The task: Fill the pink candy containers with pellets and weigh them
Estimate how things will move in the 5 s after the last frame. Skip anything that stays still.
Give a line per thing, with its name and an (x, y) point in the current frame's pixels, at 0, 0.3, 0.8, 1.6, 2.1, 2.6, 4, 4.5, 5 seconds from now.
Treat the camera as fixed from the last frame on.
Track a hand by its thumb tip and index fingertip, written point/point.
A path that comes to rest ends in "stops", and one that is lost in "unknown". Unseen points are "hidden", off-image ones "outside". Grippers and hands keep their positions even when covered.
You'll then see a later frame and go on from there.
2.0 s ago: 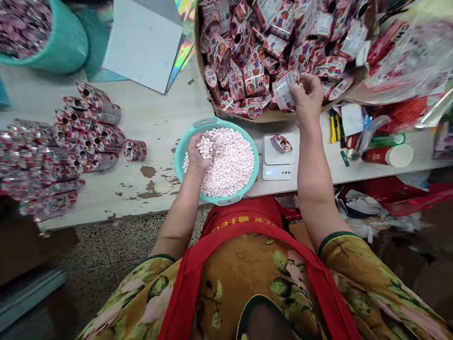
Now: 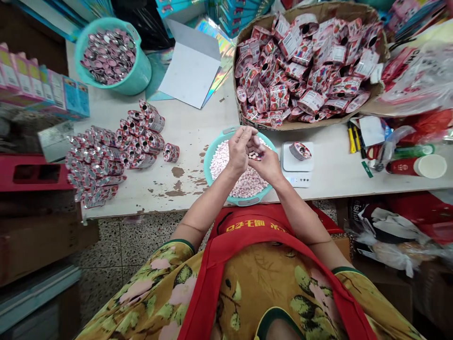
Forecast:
pink candy container: (300, 151) (300, 151) (300, 151) (300, 151) (300, 151) (300, 151) (302, 154) (283, 146) (273, 166)
pink candy container: (256, 154) (256, 159) (269, 161) (335, 177) (340, 180) (335, 178) (341, 177) (305, 153) (299, 151)
left hand: (247, 121)/(252, 131) (260, 128)/(259, 136) (248, 161)/(247, 160) (300, 153)/(307, 153) (271, 148)/(270, 147) (256, 155)/(257, 151) (302, 155)/(309, 149) (289, 151)/(289, 138) (253, 142)/(268, 150)
right hand: (244, 159)/(247, 149) (246, 165)/(248, 159) (262, 167)/(265, 155) (330, 175)/(337, 171) (335, 178)/(342, 174) (330, 177)/(337, 172) (336, 176)/(342, 172) (301, 156)/(308, 149) (267, 173)/(273, 163)

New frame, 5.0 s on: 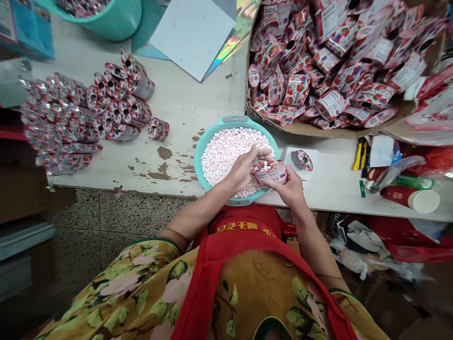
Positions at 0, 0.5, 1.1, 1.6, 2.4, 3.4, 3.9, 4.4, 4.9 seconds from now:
pink candy container: (271, 173) (253, 165) (166, 111) (172, 117) (180, 127) stops
pink candy container: (302, 160) (302, 160) (302, 160) (310, 160) (256, 171) (167, 139) (168, 144) stops
pink candy container: hidden hidden hidden hidden hidden hidden (276, 153) (251, 170) (244, 165)
left hand: (255, 143)/(270, 155) (242, 152)/(245, 150) (177, 122)/(172, 122) unknown
right hand: (263, 182)/(272, 170) (248, 176)/(259, 162) (266, 172)/(271, 163) (301, 163)/(311, 158) (253, 180)/(257, 169) unknown

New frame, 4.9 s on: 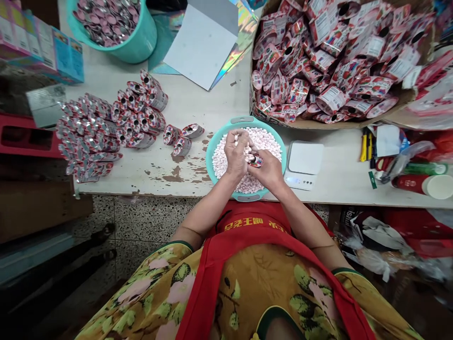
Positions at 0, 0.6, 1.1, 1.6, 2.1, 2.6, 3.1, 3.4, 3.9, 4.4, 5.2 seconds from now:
pink candy container: (255, 161) (263, 159) (267, 159) (277, 157) (309, 155) stops
pink candy container: (331, 99) (331, 99) (331, 99) (331, 99) (331, 99) (326, 102) (348, 99) (319, 140) (260, 157) (260, 154) (261, 152)
left hand: (246, 128)/(244, 136) (264, 124)/(260, 139) (270, 117)/(269, 131) (252, 108)/(255, 121) (256, 145)/(252, 140) (257, 148)/(252, 148) (242, 130)/(243, 140) (241, 128)/(244, 138) (249, 121)/(250, 136) (252, 117)/(251, 133) (259, 115)/(257, 127)
right hand: (249, 165)/(249, 154) (257, 164)/(258, 154) (261, 162)/(261, 151) (271, 163)/(276, 148) (305, 155)/(313, 150) (350, 83)/(345, 95) (355, 97)/(369, 94) (322, 138)/(327, 126) (252, 162)/(254, 149) (251, 158)/(254, 146) (251, 155)/(256, 145)

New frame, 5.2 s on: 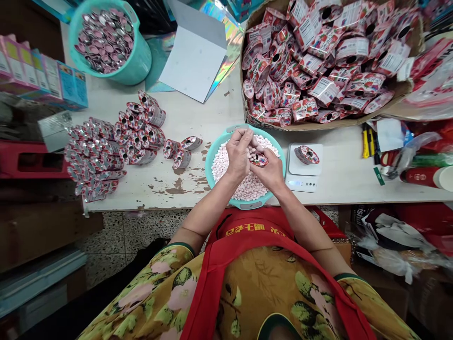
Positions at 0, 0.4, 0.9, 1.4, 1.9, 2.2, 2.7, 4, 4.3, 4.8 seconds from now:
pink candy container: (306, 155) (306, 155) (306, 155) (306, 155) (306, 155) (306, 155) (306, 155) (306, 155) (311, 157) (217, 124)
pink candy container: (258, 159) (258, 159) (256, 161) (308, 187) (330, 188) (344, 189) (351, 199) (339, 201) (338, 194) (317, 163)
left hand: (251, 123)/(250, 135) (248, 123)/(252, 134) (229, 122)/(233, 130) (259, 154)/(257, 154) (249, 153)/(248, 152) (263, 154)/(262, 152) (306, 154)/(308, 157) (253, 162)/(253, 162) (304, 155)/(309, 153) (227, 130)/(221, 119)
right hand: (248, 162)/(252, 152) (248, 162)/(251, 153) (250, 167)/(253, 155) (294, 189)/(301, 179) (317, 187)/(327, 180) (330, 187)/(341, 182) (339, 195)/(346, 192) (329, 197)/(338, 193) (328, 192)/(338, 188) (311, 165)/(319, 160)

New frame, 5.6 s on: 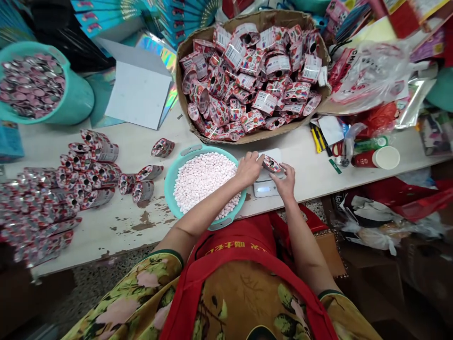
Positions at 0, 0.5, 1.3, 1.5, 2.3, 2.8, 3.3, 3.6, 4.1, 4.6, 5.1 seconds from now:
pink candy container: (273, 165) (271, 164) (271, 164) (271, 164) (271, 164) (271, 164) (271, 164) (271, 159) (140, 191) stops
pink candy container: hidden hidden hidden hidden hidden hidden hidden (296, 110) (250, 109) (259, 147) (231, 175)
left hand: (260, 167)/(264, 157) (255, 166)/(262, 155) (230, 167)/(233, 160) (267, 166)/(280, 156) (212, 179)/(215, 178) (226, 174)/(226, 172) (269, 164)/(276, 159) (265, 162)/(266, 156) (154, 194)/(145, 195) (196, 178)/(191, 171) (208, 173)/(208, 176)
right hand: (271, 174)/(279, 165) (276, 180)/(281, 173) (286, 190)/(288, 187) (292, 180)/(295, 176) (285, 178)/(288, 174) (288, 179)/(289, 177) (302, 175)/(303, 173) (287, 119)/(291, 110) (235, 121)/(247, 119) (256, 148)/(267, 140) (225, 178)/(232, 166)

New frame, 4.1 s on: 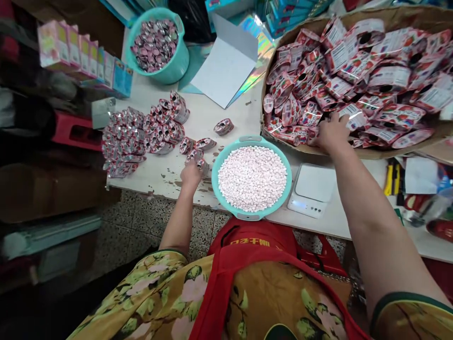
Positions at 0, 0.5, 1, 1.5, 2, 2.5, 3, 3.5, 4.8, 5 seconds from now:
pink candy container: (327, 121) (321, 165) (281, 181) (255, 183) (254, 183) (258, 178) (261, 177) (265, 180) (320, 180) (320, 180)
pink candy container: (352, 117) (352, 117) (352, 117) (352, 117) (352, 117) (352, 117) (352, 117) (352, 117) (343, 121) (342, 122)
left hand: (203, 165)/(196, 163) (244, 168)/(241, 159) (257, 168)/(255, 170) (248, 163)/(248, 168) (249, 152)/(246, 164) (255, 149)/(251, 162) (259, 145)/(259, 157) (264, 145)/(263, 158) (259, 161)/(254, 164) (251, 155)/(251, 158)
right hand: (304, 128)/(318, 129) (322, 166)/(337, 162) (278, 182)/(286, 172) (250, 189)/(253, 176) (248, 186)/(252, 175) (252, 183)/(256, 172) (254, 181)/(259, 170) (256, 180)/(261, 170) unknown

